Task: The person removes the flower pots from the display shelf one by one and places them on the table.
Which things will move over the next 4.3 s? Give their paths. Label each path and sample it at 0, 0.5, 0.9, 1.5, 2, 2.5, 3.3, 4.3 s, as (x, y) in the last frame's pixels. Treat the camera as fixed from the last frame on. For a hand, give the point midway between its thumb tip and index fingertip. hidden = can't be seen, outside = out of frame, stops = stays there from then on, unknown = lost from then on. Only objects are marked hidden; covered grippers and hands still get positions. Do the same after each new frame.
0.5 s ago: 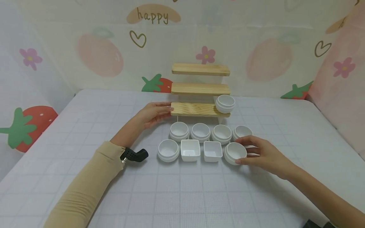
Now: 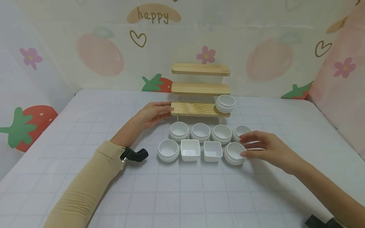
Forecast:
right hand: (234, 143) (235, 135) (236, 128) (236, 117) (234, 108) (232, 100) (224, 98) (221, 101)

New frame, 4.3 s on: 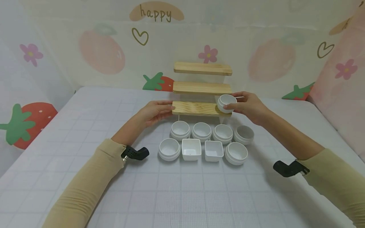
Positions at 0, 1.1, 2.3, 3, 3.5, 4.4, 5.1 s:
round white ceramic flower pot: (227, 103) (231, 107) (243, 119) (252, 127) (257, 134) (261, 146) (260, 153)
right hand: (222, 101) (226, 105) (236, 116) (244, 123) (249, 132) (253, 142) (252, 148)

